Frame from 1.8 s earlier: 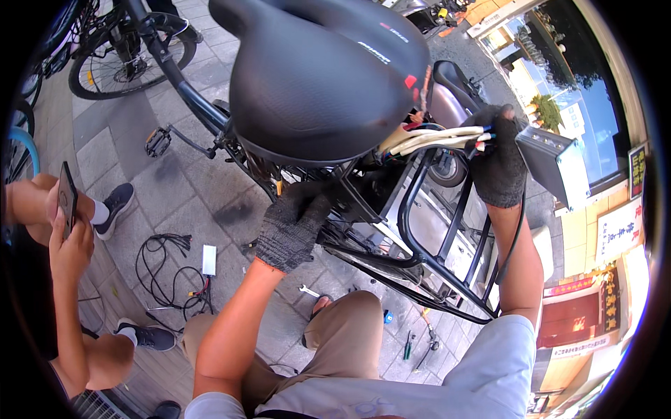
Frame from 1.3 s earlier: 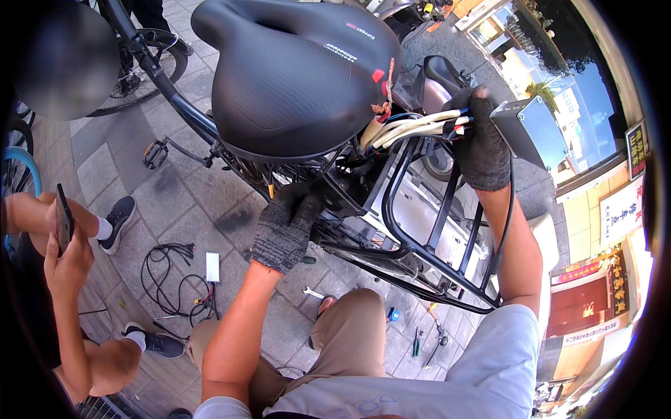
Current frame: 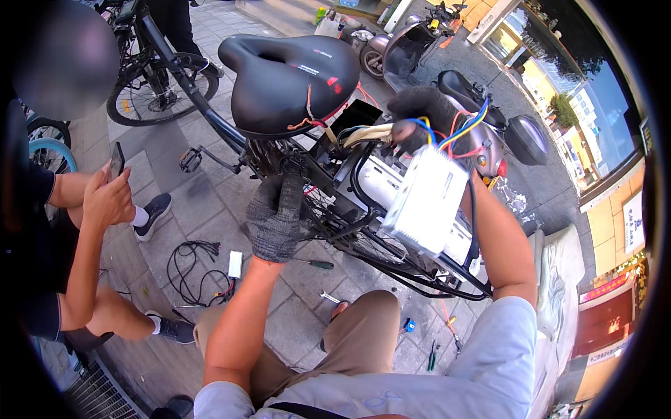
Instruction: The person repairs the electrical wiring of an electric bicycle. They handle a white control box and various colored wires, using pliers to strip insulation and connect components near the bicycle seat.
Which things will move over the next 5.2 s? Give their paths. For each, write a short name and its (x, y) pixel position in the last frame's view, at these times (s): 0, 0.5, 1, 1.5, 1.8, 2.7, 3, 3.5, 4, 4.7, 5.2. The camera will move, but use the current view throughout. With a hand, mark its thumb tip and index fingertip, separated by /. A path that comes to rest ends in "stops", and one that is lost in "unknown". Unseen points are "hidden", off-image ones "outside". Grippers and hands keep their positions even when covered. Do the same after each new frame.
silver-white controller box: (428, 201) (332, 271) (329, 253) hidden hidden hidden hidden (316, 254) (305, 262) (316, 264) (301, 259)
bundle of colored wires with white sleeves: (404, 132) (346, 214) (333, 212) (329, 216) (332, 211) (341, 201) (326, 197) (322, 202) (314, 239) (327, 204) (315, 207)
left hand: (296, 184)/(296, 179) (329, 237)/(334, 220) (323, 223)/(324, 215) (313, 226)/(315, 216) (324, 226)/(322, 214) (326, 221)/(321, 219) (314, 221)/(316, 221) (303, 212)/(304, 199) (300, 219)/(305, 207) (309, 227)/(308, 220) (278, 203)/(289, 207)
right hand: (393, 130)/(393, 113) (367, 222)/(341, 194) (362, 230)/(335, 201) (346, 211)/(313, 201) (355, 198)/(321, 192) (374, 128)/(358, 119) (356, 135)/(344, 121) (333, 179)/(313, 154) (320, 220)/(296, 197) (345, 147)/(331, 138) (343, 187)/(325, 168)

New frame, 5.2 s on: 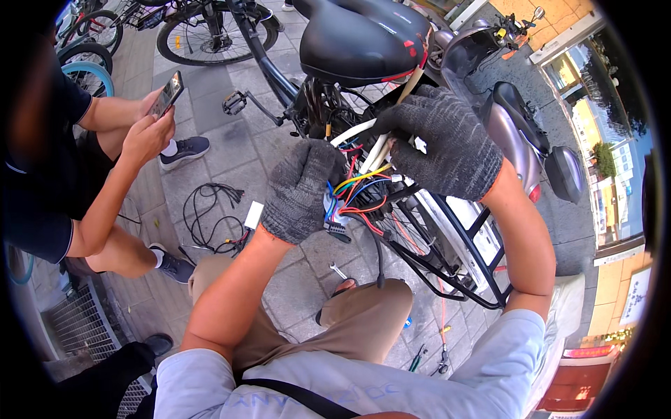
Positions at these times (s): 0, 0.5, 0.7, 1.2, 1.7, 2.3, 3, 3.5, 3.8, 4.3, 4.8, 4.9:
silver-white controller box: (334, 214) (342, 224) hidden hidden hidden hidden (338, 191) (336, 193) (335, 195) (336, 197) hidden hidden
bundle of colored wires with white sleeves: (364, 162) (359, 159) (381, 166) (383, 144) (380, 139) (368, 136) (356, 140) (358, 138) (357, 135) (354, 135) (364, 135) (365, 140)
left hand: (327, 150)/(335, 158) (359, 170)/(345, 143) (370, 174)/(367, 148) (377, 170)/(370, 157) (383, 160)/(373, 140) (365, 158)/(363, 145) (330, 148)/(329, 140) (323, 149)/(321, 140) (321, 149)/(322, 139) (324, 149)/(324, 140) (349, 154)/(338, 136) (360, 158)/(347, 136)
right hand: (398, 149)/(384, 125) (396, 152)/(379, 133) (409, 149)/(390, 139) (408, 144)/(393, 134) (411, 132)/(390, 121) (399, 117)/(387, 102) (414, 109)/(401, 98) (419, 107)/(410, 95) (417, 119)/(408, 103) (404, 144)/(386, 125) (407, 128)/(399, 113) (405, 129)/(398, 114)

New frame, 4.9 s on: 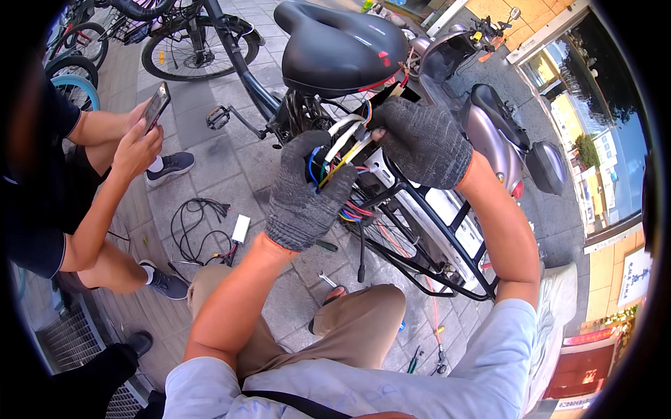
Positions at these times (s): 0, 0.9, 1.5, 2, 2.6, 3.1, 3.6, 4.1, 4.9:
bundle of colored wires with white sleeves: (344, 149) (347, 150) (343, 155) (351, 157) (351, 159) (349, 161) (341, 156) (342, 153) (338, 157)
left hand: (341, 166)/(327, 145) (350, 186)/(343, 181) (348, 198)/(339, 181) (343, 205)/(341, 196) (343, 213)/(350, 197) (340, 211)/(347, 194) (336, 197)/(336, 179) (331, 196)/(334, 173) (333, 196)/(335, 173)
right hand: (382, 135)/(374, 122) (378, 155)/(368, 141) (376, 185)/(368, 160) (380, 176)/(377, 165) (379, 174)/(372, 164) (380, 172)/(372, 167) (378, 177)/(367, 160) (381, 159)/(367, 148) (376, 166)/(364, 152)

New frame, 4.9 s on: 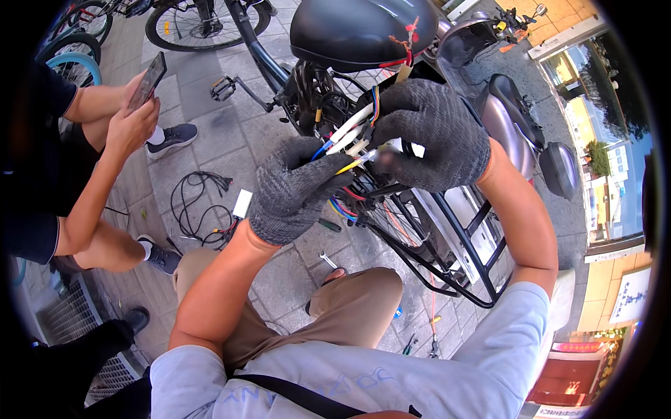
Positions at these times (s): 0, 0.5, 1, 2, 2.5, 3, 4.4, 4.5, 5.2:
left hand: (341, 181)/(346, 156) (338, 179)/(342, 154) (338, 173)/(342, 149) (333, 169)/(337, 145) (333, 166)/(338, 145) (329, 164)/(332, 142) (320, 174)/(322, 155) (320, 174)/(322, 155) (329, 172)/(323, 155)
right hand: (393, 154)/(382, 136) (388, 159)/(377, 146) (384, 154)/(371, 141) (384, 158)/(376, 141) (377, 156)/(372, 144) (391, 147)/(378, 128) (391, 118)/(380, 99) (391, 118)/(380, 99) (388, 144)/(375, 128)

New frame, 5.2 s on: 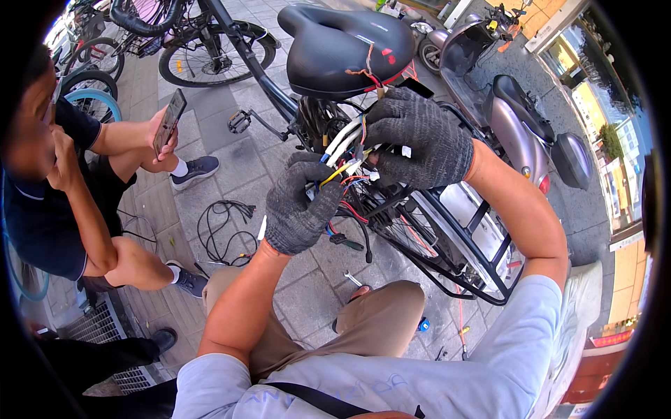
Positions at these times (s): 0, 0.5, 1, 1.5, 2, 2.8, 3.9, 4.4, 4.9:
bundle of colored wires with white sleeves: (346, 154) (347, 150) (361, 165) (356, 155) (358, 161) (359, 159) (341, 154) stops
left hand: (337, 190)/(330, 175) (336, 181)/(333, 165) (362, 198)/(363, 198) (371, 211)/(360, 205) (356, 248)/(371, 210) (363, 224)/(350, 218) (330, 184)/(328, 173) (328, 183)/(323, 168) (330, 182)/(326, 166)
right hand: (384, 158)/(370, 146) (381, 163)/(365, 148) (391, 183)/(375, 164) (382, 201)/(374, 182) (387, 205)/(381, 187) (389, 199)/(384, 184) (375, 158)/(357, 145) (370, 162)/(356, 148) (367, 163)/(356, 149)

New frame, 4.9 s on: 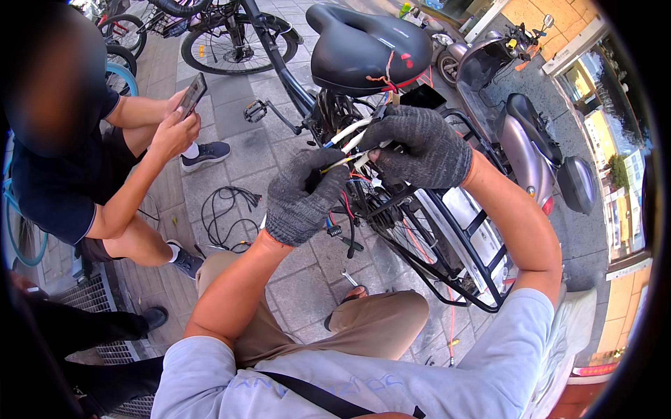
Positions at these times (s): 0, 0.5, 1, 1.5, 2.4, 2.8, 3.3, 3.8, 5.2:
bundle of colored wires with white sleeves: (352, 145) (353, 143) (353, 143) (357, 146) (351, 140) (355, 140) (356, 139) (354, 133) (348, 197)
left hand: (341, 174)/(339, 158) (345, 173)/(343, 156) (348, 173)/(345, 158) (353, 171)/(350, 162) (340, 161)/(347, 160) (341, 169)/(347, 157) (333, 169)/(343, 161) (329, 163)/(334, 156) (337, 175)/(335, 162)
right hand: (378, 158)/(368, 145) (380, 157)/(369, 146) (381, 157)/(367, 144) (377, 158)/(369, 150) (377, 156)/(365, 144) (376, 154)/(366, 142) (375, 153)/(365, 140) (382, 151)/(365, 135) (384, 152)/(370, 124)

